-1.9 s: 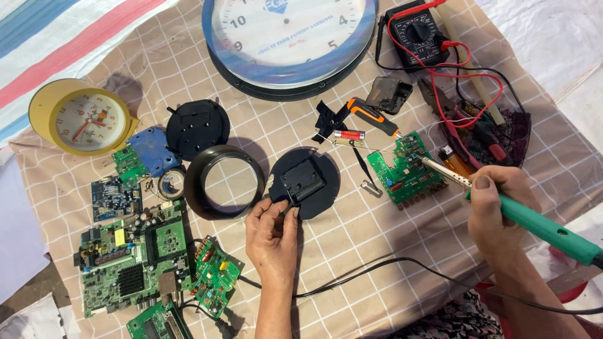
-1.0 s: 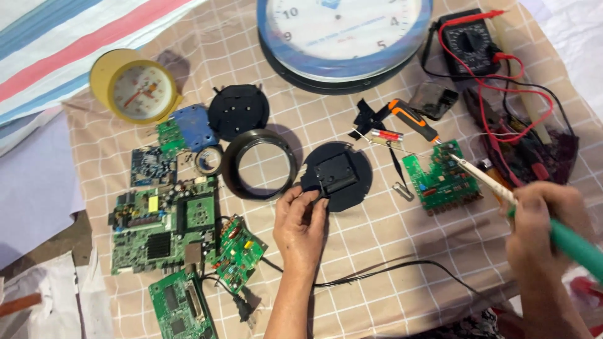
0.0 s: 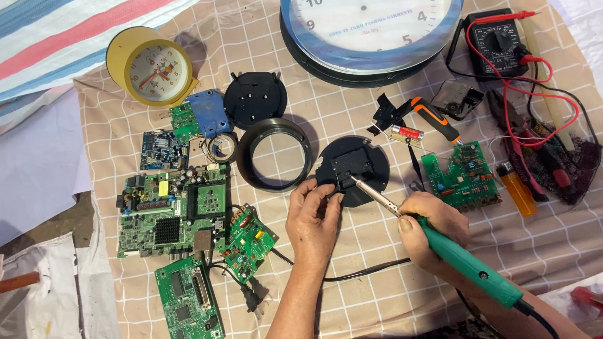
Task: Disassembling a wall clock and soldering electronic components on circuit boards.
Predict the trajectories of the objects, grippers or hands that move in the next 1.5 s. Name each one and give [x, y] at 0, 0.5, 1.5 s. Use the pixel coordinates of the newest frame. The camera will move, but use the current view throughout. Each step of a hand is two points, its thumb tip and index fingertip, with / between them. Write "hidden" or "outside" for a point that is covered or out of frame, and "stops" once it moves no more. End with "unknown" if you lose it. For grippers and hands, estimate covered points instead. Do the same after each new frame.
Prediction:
right hand: [405, 224]/[403, 212] [405, 223]/[402, 212] [403, 208]/[398, 203]

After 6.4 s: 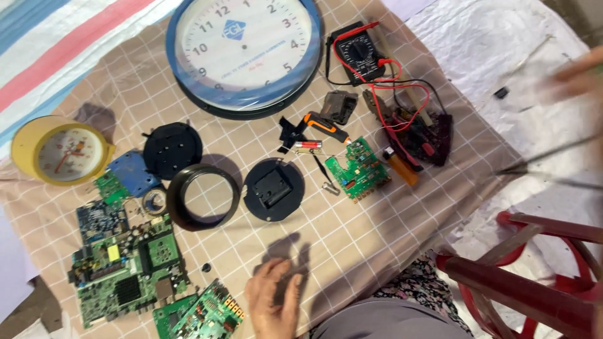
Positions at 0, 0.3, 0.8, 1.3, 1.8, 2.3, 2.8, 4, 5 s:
green soldering iron: hidden [379, 203] [398, 216] [354, 250] [371, 242] [424, 217] [420, 212] [415, 209] [346, 238]
left hand: [301, 280]/[291, 268] [315, 280]/[305, 266] [304, 269]/[297, 262] [278, 238]/[260, 231] [279, 231]/[260, 227] [278, 228]/[263, 224] [279, 227]/[264, 223] [274, 227]/[261, 222] [271, 230]/[261, 225]

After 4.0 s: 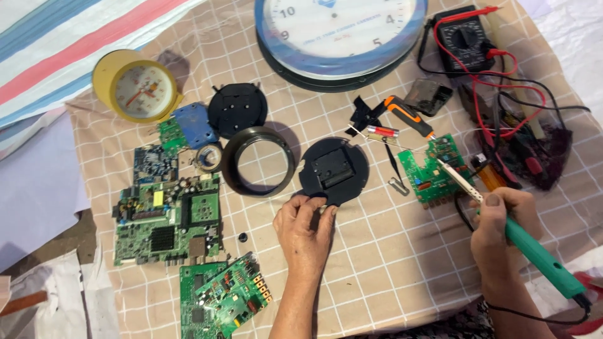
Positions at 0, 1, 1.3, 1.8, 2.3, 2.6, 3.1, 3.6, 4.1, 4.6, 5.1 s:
green soldering iron: [516, 234] [425, 242] [419, 238] [417, 238] [415, 238] [413, 238] [415, 236] [518, 232] [568, 193] [558, 191] [557, 188]
right hand: [494, 203]/[492, 200] [390, 222]/[389, 210] [384, 223]/[385, 209] [380, 221]/[381, 208] [376, 217]/[376, 210] [369, 213]/[373, 208] [372, 204]/[382, 204] [464, 197]/[459, 196] [543, 162]/[526, 168] [530, 163]/[515, 164] [526, 162]/[514, 163]

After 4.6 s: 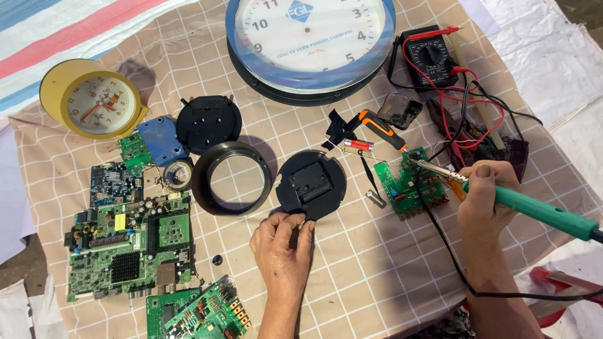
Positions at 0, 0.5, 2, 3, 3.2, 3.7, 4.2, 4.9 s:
green soldering iron: [509, 198] [507, 195] [414, 227] [405, 223] [406, 222] [585, 214] [522, 210] [464, 206]
right hand: [484, 173]/[472, 174] [481, 172]/[470, 173] [381, 208]/[375, 201] [375, 203]/[369, 198] [375, 204]/[370, 197] [519, 163]/[527, 158] outside [456, 183]/[437, 170]

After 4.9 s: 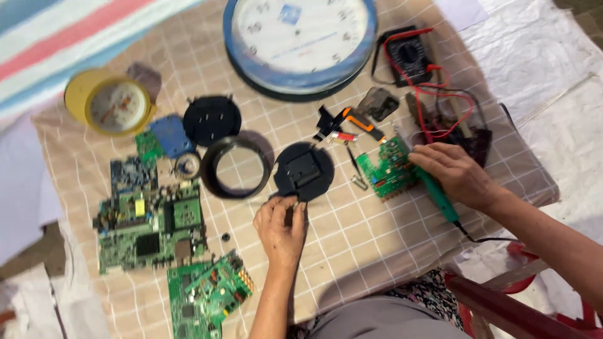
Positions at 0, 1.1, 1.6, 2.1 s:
right hand: [427, 166]/[411, 155] [447, 139]/[444, 126] unknown

